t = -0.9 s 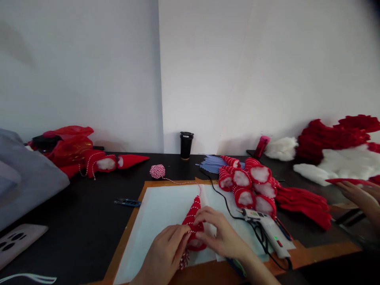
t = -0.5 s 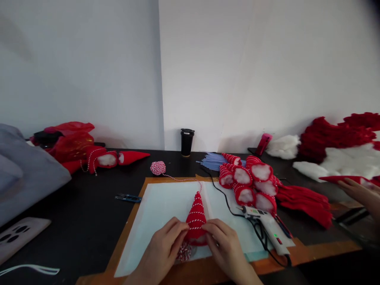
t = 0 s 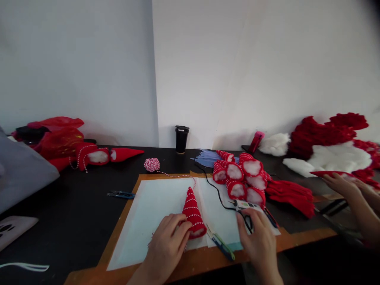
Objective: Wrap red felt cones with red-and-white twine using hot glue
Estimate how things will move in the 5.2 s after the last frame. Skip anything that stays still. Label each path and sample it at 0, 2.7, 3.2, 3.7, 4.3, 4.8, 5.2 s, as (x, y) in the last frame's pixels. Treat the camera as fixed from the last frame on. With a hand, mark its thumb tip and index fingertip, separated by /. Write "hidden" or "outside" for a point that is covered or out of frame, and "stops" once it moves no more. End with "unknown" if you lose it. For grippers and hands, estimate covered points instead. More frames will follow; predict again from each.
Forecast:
white hot glue gun: (252, 211) hidden hidden hidden (214, 222) (217, 217) (208, 209)
left hand: (184, 227)/(192, 226) (183, 230)/(191, 231) (182, 233)/(192, 232) (181, 232)/(191, 232) (183, 233)/(191, 233) stops

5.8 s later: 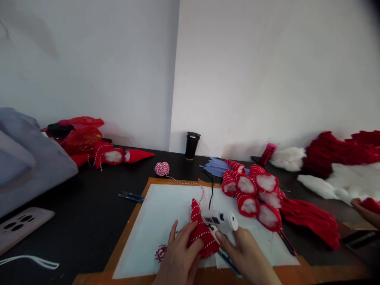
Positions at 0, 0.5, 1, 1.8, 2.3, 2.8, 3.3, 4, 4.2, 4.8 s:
white hot glue gun: (221, 222) (218, 215) (218, 213) (247, 221) (252, 224) stops
loose bundle of red-and-white twine: (161, 253) (161, 253) (161, 253) (161, 253) (184, 261) (187, 265) (184, 264) (156, 234) stops
green and blue thread snips: (227, 258) (227, 258) (227, 258) (227, 258) (241, 258) (213, 270) (212, 271) (245, 254) (243, 253) (268, 277)
left hand: (192, 249)/(202, 249) (194, 249)/(202, 249) (193, 250)/(202, 250) (191, 246)/(201, 234) (182, 259)/(188, 259) (183, 266)/(191, 265) (180, 267)/(192, 266) (145, 220)/(144, 212) (173, 236)/(177, 224) (191, 242)/(202, 242)
right hand: (218, 231)/(218, 235) (215, 220)/(217, 229) (214, 219)/(219, 231) (249, 222)/(255, 226) (237, 261)/(227, 258) (207, 266)/outside (202, 261)/outside (237, 255)/(234, 247) (234, 253)/(233, 240) (213, 252)/(204, 247)

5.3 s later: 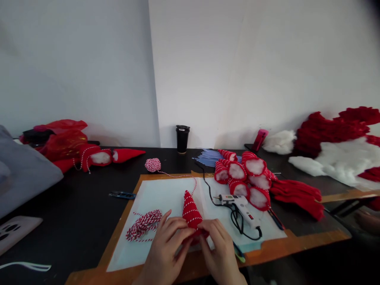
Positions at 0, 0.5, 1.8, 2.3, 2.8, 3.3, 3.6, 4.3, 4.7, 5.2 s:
red felt cone wrapped in twine: (191, 215) (191, 216) (201, 224) (202, 223) (203, 223) (202, 224) (202, 224) (201, 223) (200, 222) (198, 219)
white hot glue gun: (240, 207) (240, 207) hidden hidden hidden (257, 219) (263, 224) stops
left hand: (184, 233)/(195, 234) (180, 236)/(189, 236) (201, 224)/(206, 228) (205, 223)/(209, 228) (204, 222)/(209, 226) (204, 223)/(209, 226) (203, 222)/(208, 225) (203, 222)/(209, 225) (200, 224)/(207, 222) (204, 233)/(208, 238)
right hand: (205, 234)/(196, 231) (206, 237)/(201, 216) unknown

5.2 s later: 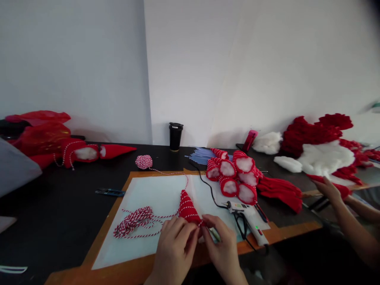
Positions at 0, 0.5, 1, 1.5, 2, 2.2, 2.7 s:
left hand: (194, 227)/(198, 231) (191, 226)/(198, 225) (189, 225)/(198, 223) (192, 226)/(199, 225) (191, 224)/(197, 224) (191, 225)/(198, 224) (187, 227)/(193, 228)

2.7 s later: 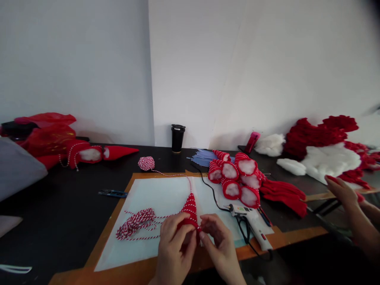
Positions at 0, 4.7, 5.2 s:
red felt cone wrapped in twine: (189, 216) (263, 154) (230, 159)
right hand: (202, 231)/(200, 222) (265, 151)/(275, 143) (228, 153)/(232, 151)

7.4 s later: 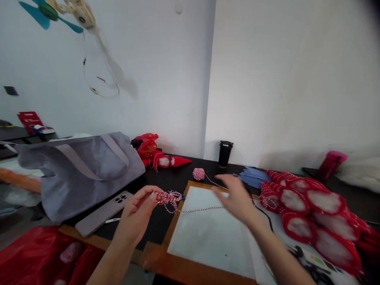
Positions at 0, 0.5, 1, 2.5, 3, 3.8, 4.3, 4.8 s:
loose bundle of red-and-white twine: (168, 198) (211, 188) (240, 200) (147, 179) (155, 206) (181, 239) (182, 230) (179, 232)
left hand: (157, 193)/(159, 192) (155, 191)/(155, 185) (144, 191)/(147, 197) (138, 169)/(141, 171) (139, 179)/(141, 182) (194, 208)/(194, 207) (212, 178)/(211, 180) (167, 150)/(169, 152)
right hand: (215, 189)/(217, 177) (228, 182)/(222, 183) (292, 157)/(280, 162) unknown

